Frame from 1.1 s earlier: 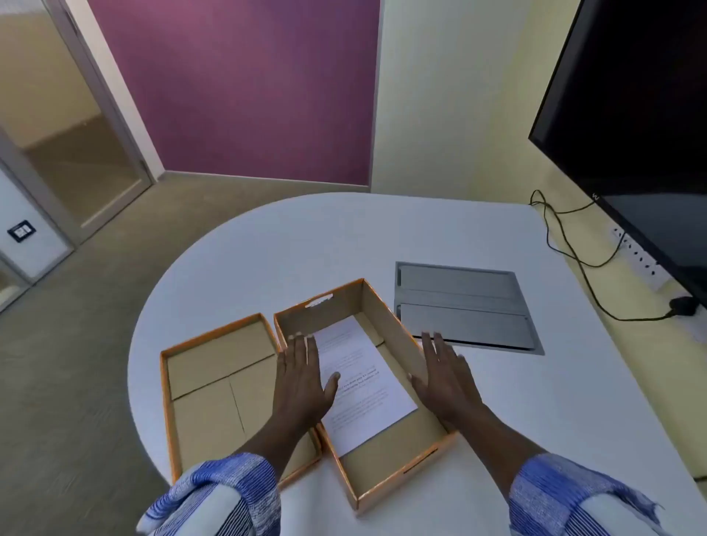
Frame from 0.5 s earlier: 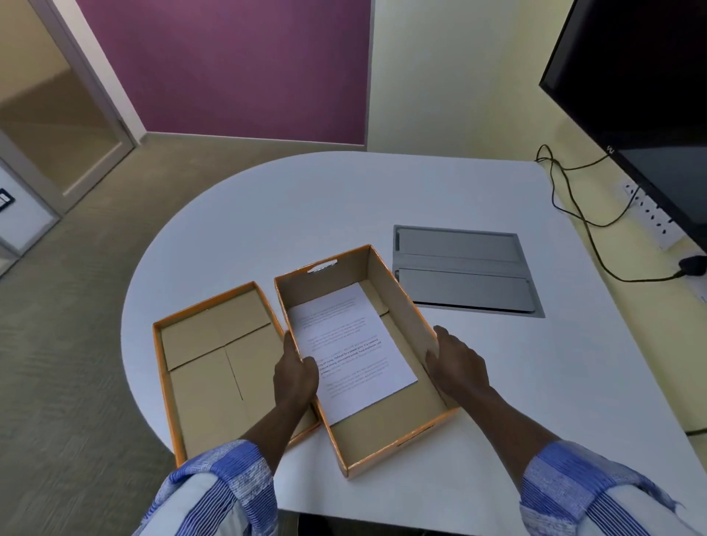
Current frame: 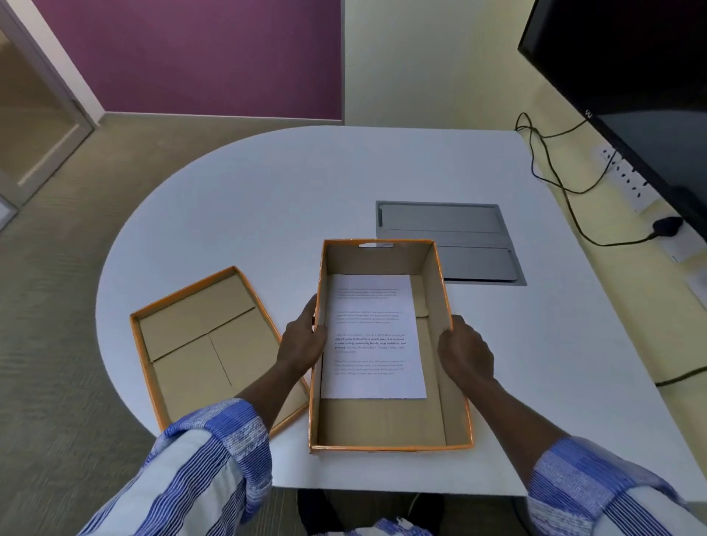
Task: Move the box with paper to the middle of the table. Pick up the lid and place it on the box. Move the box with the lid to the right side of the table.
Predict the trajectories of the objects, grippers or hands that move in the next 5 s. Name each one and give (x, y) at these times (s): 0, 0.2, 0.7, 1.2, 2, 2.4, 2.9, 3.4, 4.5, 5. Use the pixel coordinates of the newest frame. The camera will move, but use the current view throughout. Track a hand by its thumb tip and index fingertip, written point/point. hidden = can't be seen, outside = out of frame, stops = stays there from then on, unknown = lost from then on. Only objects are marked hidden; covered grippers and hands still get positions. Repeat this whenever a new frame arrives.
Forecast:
glossy orange box lid: (215, 354) (215, 354) (215, 354) (204, 368) (194, 323) (188, 289) (306, 313) (395, 325) (403, 331) (402, 359)
left hand: (321, 323)/(320, 291) (325, 330)/(322, 299) (272, 315)/(259, 314) (175, 393)/(145, 394) (126, 322)/(164, 340) (181, 309)/(204, 326) (237, 312)/(256, 326) (342, 294)/(327, 289) (358, 375)/(326, 376) (363, 424)/(323, 408)
right hand: (448, 331)/(451, 327) (446, 343)/(452, 337) (353, 314)/(375, 281) (237, 360)/(252, 320) (147, 324)/(167, 332) (188, 269)/(196, 275) (344, 261)/(339, 266) (446, 327)/(463, 317) (450, 387)/(462, 388) (450, 440)/(459, 404)

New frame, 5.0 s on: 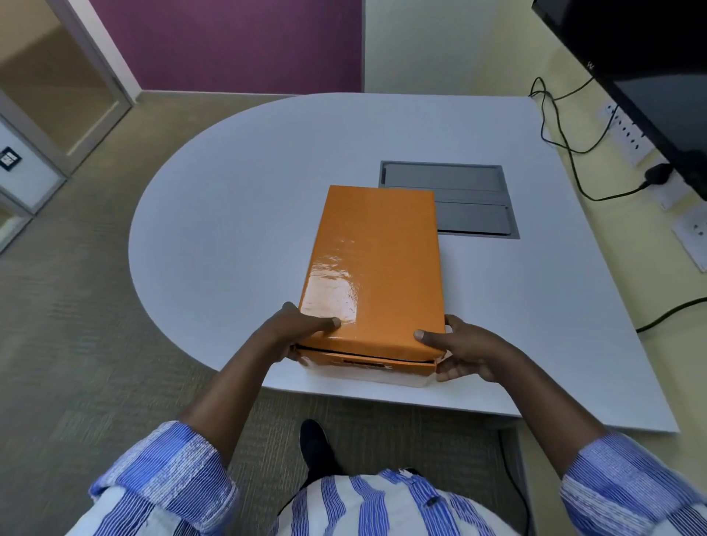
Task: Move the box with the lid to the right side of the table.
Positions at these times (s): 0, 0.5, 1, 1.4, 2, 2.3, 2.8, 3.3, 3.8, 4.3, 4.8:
orange cardboard box with paper inside: (369, 367) (369, 367) (369, 367) hidden hidden hidden hidden hidden (375, 295) (475, 295) (560, 311)
glossy orange box lid: (376, 269) (378, 274) (377, 274) (376, 277) (375, 276) (375, 277) (377, 283) (376, 279) (377, 285) (476, 287) (564, 303)
left hand: (339, 323)/(310, 316) (341, 335)/(301, 319) (345, 337)/(303, 321) (343, 353)/(309, 327) (342, 357)/(301, 331) (347, 288)/(306, 264) (357, 221)/(335, 196) (344, 222)/(322, 201) (327, 252)/(342, 264) (426, 252)/(427, 263) (515, 264)/(503, 278)
right hand: (413, 336)/(430, 320) (416, 351)/(429, 325) (419, 351)/(427, 329) (420, 373)/(423, 346) (416, 366)/(426, 349) (403, 290)/(437, 260) (389, 228)/(422, 206) (405, 229)/(440, 214) (422, 256)/(429, 275) (532, 254)/(532, 273) (628, 273)/(631, 291)

